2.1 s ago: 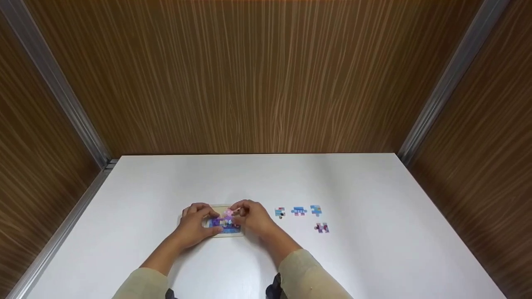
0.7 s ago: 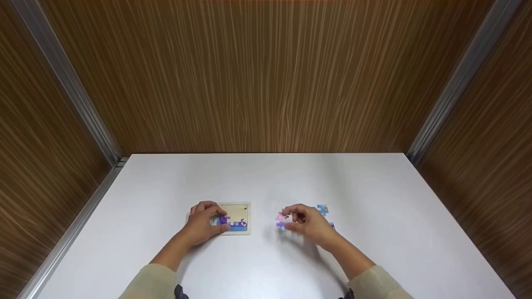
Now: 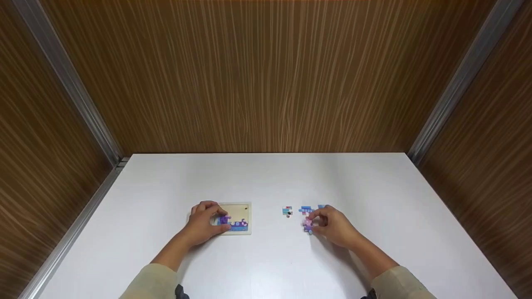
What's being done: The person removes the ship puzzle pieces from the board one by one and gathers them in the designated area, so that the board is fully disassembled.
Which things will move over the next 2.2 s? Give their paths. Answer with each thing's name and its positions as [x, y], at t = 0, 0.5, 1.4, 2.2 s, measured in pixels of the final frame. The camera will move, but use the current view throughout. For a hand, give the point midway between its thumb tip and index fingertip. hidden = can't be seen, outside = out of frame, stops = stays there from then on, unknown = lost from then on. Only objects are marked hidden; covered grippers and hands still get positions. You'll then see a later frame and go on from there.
right hand: [316, 223] [316, 226] [281, 213] [245, 213]

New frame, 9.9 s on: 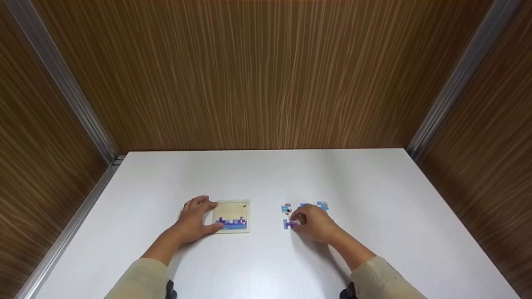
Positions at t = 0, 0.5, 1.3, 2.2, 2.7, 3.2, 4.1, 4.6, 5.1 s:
right hand: [298, 223] [282, 211] [248, 219] [246, 220] [246, 220] [247, 221] [247, 221] [246, 224] [246, 226]

